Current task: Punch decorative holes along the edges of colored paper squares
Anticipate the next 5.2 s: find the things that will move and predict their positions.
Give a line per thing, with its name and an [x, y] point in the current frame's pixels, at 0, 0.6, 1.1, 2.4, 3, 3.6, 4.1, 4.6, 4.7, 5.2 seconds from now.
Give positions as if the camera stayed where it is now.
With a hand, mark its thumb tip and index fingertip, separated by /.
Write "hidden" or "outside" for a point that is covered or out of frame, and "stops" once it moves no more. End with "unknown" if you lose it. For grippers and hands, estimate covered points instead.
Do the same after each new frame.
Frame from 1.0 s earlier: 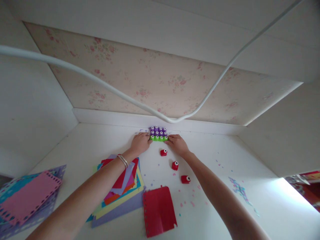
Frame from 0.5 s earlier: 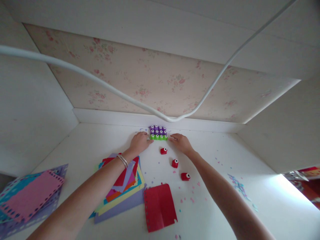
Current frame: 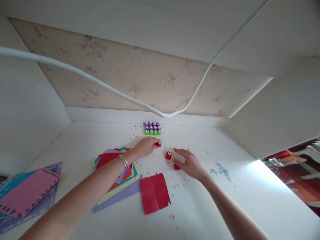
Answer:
red craft punch: [158, 143] [151, 141] [151, 141] [150, 138] stops
red craft punch: [169, 155] [160, 143] [158, 141] [155, 138] stops
red craft punch: [177, 167] [177, 167] [177, 167] [177, 167] [177, 167] [174, 156] [161, 138] stops
left hand: [156, 146]/[161, 142] [148, 141]/[151, 141] [149, 141]/[154, 139] [149, 139]/[151, 138] [146, 135]/[147, 134] [143, 129]/[147, 127] [146, 193]/[152, 189] [141, 207]/[147, 205] stops
right hand: [174, 160]/[173, 150] [164, 144]/[160, 141] [163, 140]/[157, 138] [156, 138]/[154, 139] [171, 142]/[169, 141] [177, 156]/[171, 156] [165, 137]/[159, 135] [157, 144]/[155, 146] [156, 143]/[153, 145] [166, 142]/[162, 140]

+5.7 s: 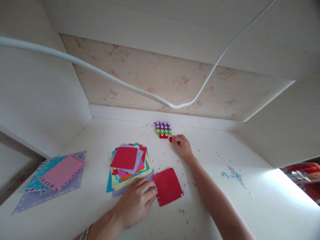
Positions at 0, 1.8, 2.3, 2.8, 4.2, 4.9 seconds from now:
red craft punch: [172, 139] [171, 140] [171, 140] [171, 140] [185, 187] [183, 186]
red paper square with punched edge: [167, 186] [168, 188] [168, 188] [167, 189] [160, 176] [161, 181]
left hand: [155, 196]/[159, 196] [155, 202]/[159, 201] [150, 192]/[157, 188] [150, 193]/[158, 190] [169, 197]/[172, 194] [167, 202]/[175, 197]

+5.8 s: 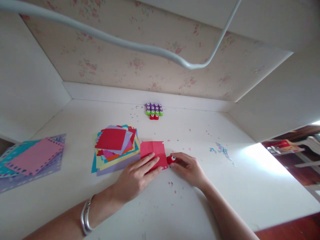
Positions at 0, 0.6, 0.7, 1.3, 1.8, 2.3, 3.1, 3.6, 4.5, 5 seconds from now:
red craft punch: [171, 159] [170, 160] [169, 162] [167, 165] [167, 165] [165, 164] hidden hidden [170, 162] [168, 164]
left hand: [150, 171]/[161, 168] [153, 172]/[163, 168] [153, 172]/[163, 167] [159, 176]/[164, 169] [160, 178]/[165, 170] [160, 179]/[165, 169] [175, 164]/[178, 156] [174, 161]/[177, 159] [159, 173]/[163, 166] [156, 169]/[163, 167]
right hand: [172, 164]/[170, 157] [171, 166]/[169, 158] [171, 166]/[168, 159] [171, 153]/[169, 159] [168, 155]/[169, 163] [165, 158]/[167, 166] [169, 161]/[166, 160] [170, 158]/[168, 162] [173, 166]/[169, 160] [171, 163]/[167, 164]

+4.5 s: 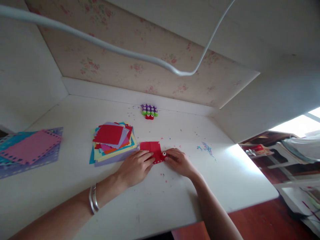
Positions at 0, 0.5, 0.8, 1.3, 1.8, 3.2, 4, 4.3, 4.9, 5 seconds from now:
red craft punch: [163, 155] [161, 156] [163, 157] [166, 159] [170, 150] [159, 149] [157, 152] stops
left hand: [153, 164]/[157, 159] [150, 161]/[157, 159] [148, 159]/[156, 157] [148, 158]/[156, 156] [155, 163]/[156, 159] [154, 153]/[157, 153] [155, 153]/[156, 152] [157, 161]/[157, 151] [152, 155]/[154, 155] [152, 156]/[155, 155]
right hand: [165, 158]/[162, 154] [164, 155]/[160, 157] [165, 154]/[162, 160] [166, 156]/[163, 159] [173, 146]/[169, 150] [164, 149]/[160, 148] [160, 157]/[159, 149] [162, 155]/[158, 149] stops

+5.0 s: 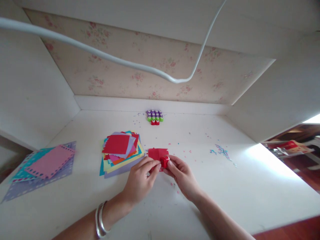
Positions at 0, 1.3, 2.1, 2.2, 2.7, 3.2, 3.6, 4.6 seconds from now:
left hand: [159, 166]/[162, 165] [165, 159]/[163, 166] [163, 157]/[163, 163] [163, 158]/[164, 162] [162, 165]/[168, 157] [160, 162]/[164, 161] [161, 163]/[164, 161] [159, 162]/[161, 164]
right hand: [170, 162]/[164, 157] [168, 169]/[167, 159] [172, 159]/[167, 154] [172, 159]/[167, 154] [173, 158]/[168, 157] [171, 159]/[166, 156] stops

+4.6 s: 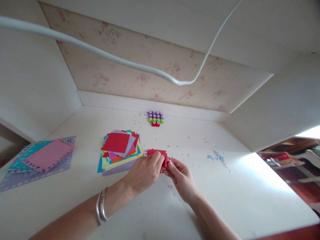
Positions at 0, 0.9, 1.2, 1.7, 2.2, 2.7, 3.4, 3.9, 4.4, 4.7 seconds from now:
red craft punch: [158, 124] [158, 124] [158, 124] [158, 124] [158, 124] [161, 130] [176, 159] stops
red craft punch: [166, 162] [194, 143] stops
red paper square with punched edge: [157, 155] [157, 155] [157, 155] [157, 155] [157, 157] [155, 158] [159, 156] [163, 152] stops
left hand: [159, 162]/[160, 165] [142, 166]/[141, 168] [140, 165]/[142, 170] [138, 165]/[142, 164] [143, 168]/[153, 167] [158, 174]/[160, 165] [157, 171]/[162, 167] [155, 169]/[163, 163] [150, 170]/[161, 164] [150, 170]/[161, 164]
right hand: [170, 162]/[163, 161] [195, 145]/[194, 140] [201, 140]/[195, 138] [196, 141]/[192, 138] [175, 131]/[171, 129] [161, 130]/[159, 130] [177, 159]/[175, 157] stops

